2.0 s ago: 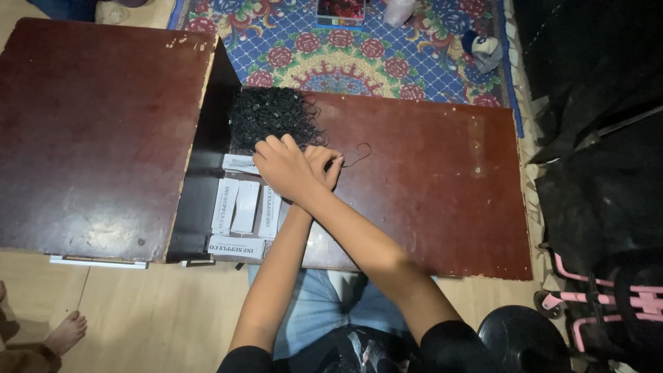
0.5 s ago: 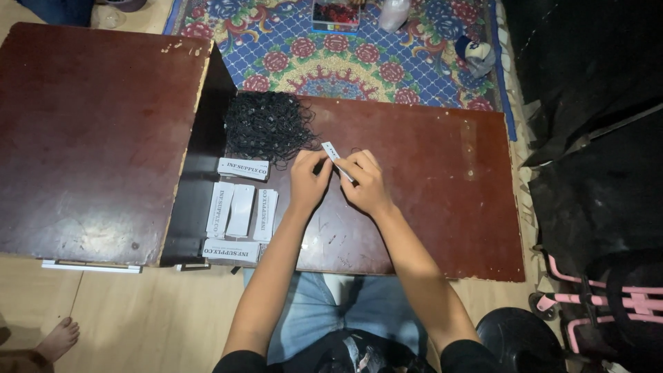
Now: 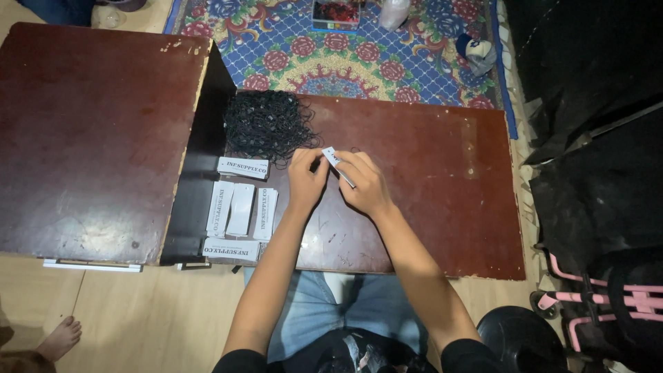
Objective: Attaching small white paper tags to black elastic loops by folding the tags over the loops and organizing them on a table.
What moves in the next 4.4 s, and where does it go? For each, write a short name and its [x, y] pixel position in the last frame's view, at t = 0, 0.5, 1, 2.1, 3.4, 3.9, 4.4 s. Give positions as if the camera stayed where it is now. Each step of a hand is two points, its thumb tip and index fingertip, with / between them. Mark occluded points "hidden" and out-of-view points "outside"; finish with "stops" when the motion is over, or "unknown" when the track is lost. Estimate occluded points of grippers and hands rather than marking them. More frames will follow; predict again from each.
white paper tag: [339, 167] [339, 169] [342, 168] [344, 169] [344, 174] [346, 178] [349, 179]
left hand: [324, 157]/[327, 155] [328, 159]/[328, 159] [330, 158]/[332, 157] [329, 152]/[330, 149] [340, 162]/[343, 159] stops
right hand: [341, 169]/[335, 169] [338, 171]/[336, 171] [342, 169]/[338, 169] [343, 169]/[339, 171] [346, 161]/[342, 159] [344, 161]/[342, 155] [349, 157]/[347, 157]

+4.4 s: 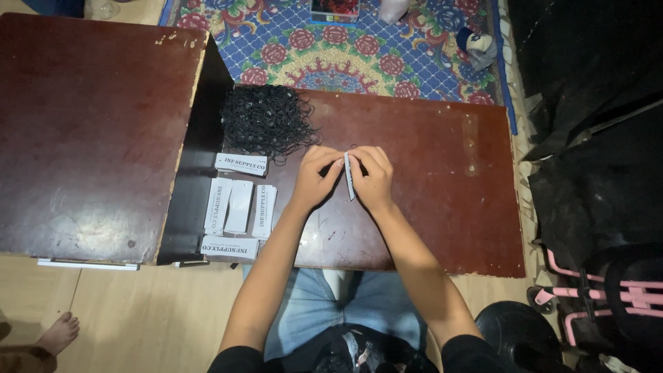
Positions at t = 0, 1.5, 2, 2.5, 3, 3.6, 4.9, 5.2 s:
white paper tag: [349, 175] [328, 151] [338, 154] [353, 142] [468, 127] [478, 135] [486, 137] [486, 137]
black elastic loop: [353, 146] [336, 163] [339, 154] [338, 169] [451, 138] [458, 139] [467, 139] [467, 139]
left hand: [344, 160]/[348, 157] [314, 142]/[317, 138] [328, 145]/[331, 142] [318, 141]/[328, 146] [327, 142]/[333, 150] [328, 143]/[334, 153] [307, 136]/[317, 149] [311, 136]/[321, 149]
right hand: [349, 153]/[347, 152] [349, 165]/[347, 163] [337, 165]/[348, 158] [352, 157]/[358, 150] [462, 140]/[470, 136] [472, 148]/[479, 145] [341, 151]/[343, 143] [326, 132]/[320, 126]

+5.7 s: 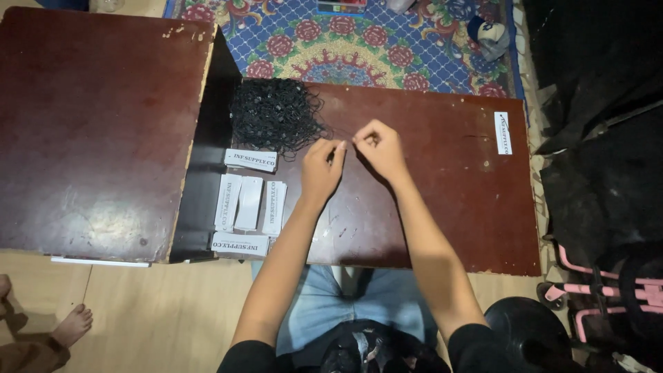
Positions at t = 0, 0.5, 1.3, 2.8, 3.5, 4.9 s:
white paper tag: [251, 160] [251, 160] [251, 160] [245, 153] [350, 120] [348, 144]
black elastic loop: [341, 136] [344, 157] stops
left hand: [343, 142]/[345, 147] [344, 146]/[342, 142] [314, 136]/[318, 137] [320, 138]/[320, 138] [330, 136]/[331, 135] [332, 143]/[335, 141]
right hand: [356, 141]/[357, 138] [351, 175]/[345, 175] [368, 166]/[371, 172] [275, 153]/[278, 158] [362, 136]/[366, 137] [351, 157]/[348, 143]

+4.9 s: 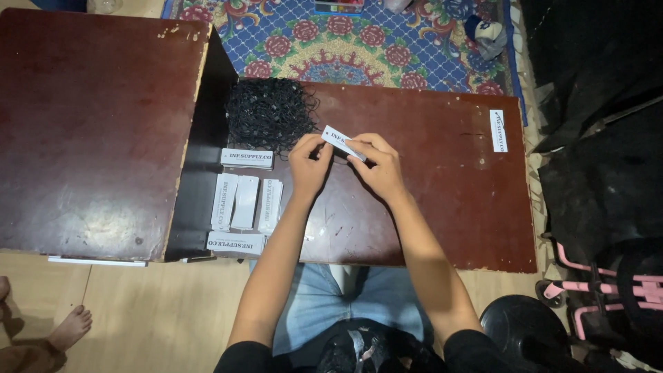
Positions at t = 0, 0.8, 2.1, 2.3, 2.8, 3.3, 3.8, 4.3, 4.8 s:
white paper tag: [344, 143] [351, 146] [343, 146] [349, 146] [352, 151] [337, 145] [327, 143] [329, 141] [336, 143]
left hand: [329, 142]/[332, 140] [331, 143]/[333, 139] [339, 148]/[343, 144] [346, 151]/[350, 145] [339, 144]/[342, 142] [320, 136]/[324, 136] [313, 135]/[315, 134] [312, 133]/[313, 132] [323, 136]/[321, 135]
right hand: [348, 156]/[345, 142] [357, 153]/[351, 143] [343, 147]/[341, 145] [348, 145]/[348, 145] [349, 149]/[350, 153] [358, 158]/[360, 164] [356, 165]/[356, 166] [346, 167]/[343, 165] [339, 159]/[349, 152]

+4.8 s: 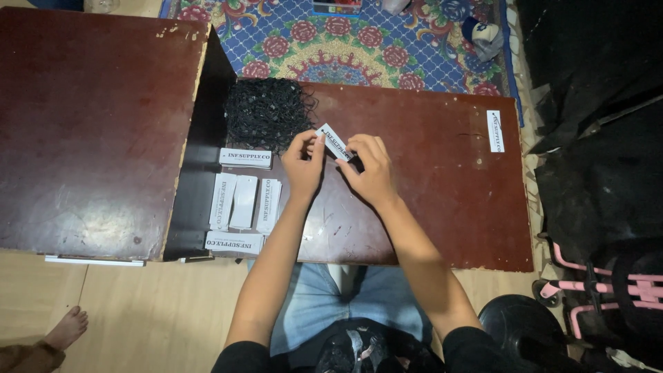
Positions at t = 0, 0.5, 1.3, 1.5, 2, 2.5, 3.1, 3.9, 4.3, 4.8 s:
white paper tag: [335, 143] [342, 138] [500, 92] [524, 114] [499, 126] stops
black elastic loop: [341, 151] [332, 152] [429, 136] [453, 132] [498, 124] [496, 124] [500, 122] [496, 126] stops
black elastic loop: hidden hidden hidden hidden hidden hidden hidden [316, 123] [332, 131] [343, 145]
left hand: [321, 136]/[319, 135] [325, 136]/[326, 134] [329, 137]/[333, 143] [330, 136]/[334, 142] [329, 137]/[333, 143] [329, 136]/[333, 143] [329, 136]/[333, 142] [313, 131]/[318, 136] [340, 139]/[340, 145] [338, 143]/[345, 135]
right hand: [338, 159]/[347, 151] [345, 152]/[350, 147] [487, 114]/[495, 114] [509, 129]/[519, 127] [490, 138]/[501, 137] [490, 138]/[499, 139] [481, 130]/[500, 127] [319, 122]/[319, 120] [344, 134]/[344, 131] [344, 155]/[344, 153]

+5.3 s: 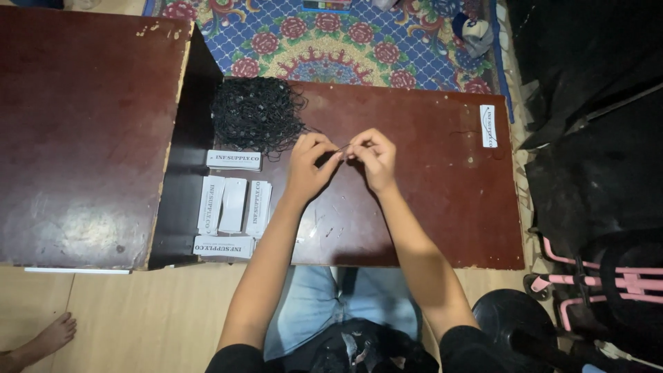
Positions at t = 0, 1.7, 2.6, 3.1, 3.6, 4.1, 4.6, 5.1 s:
white paper tag: [234, 160] [235, 159] [245, 141] [349, 135] [346, 144] [345, 145] [344, 151] [336, 161]
left hand: [342, 154]/[339, 152] [274, 161]/[274, 164] [285, 143]/[300, 141] [329, 142]/[332, 136] [326, 144]/[328, 137] [326, 145]/[329, 139] [329, 141]/[329, 137] [333, 145]/[336, 140]
right hand: [354, 144]/[354, 146] [264, 163]/[262, 162] [274, 142]/[272, 144] [361, 142]/[364, 140] [357, 150]/[358, 151] [358, 151]/[356, 153] [352, 160]/[345, 157] [335, 163]/[338, 155]

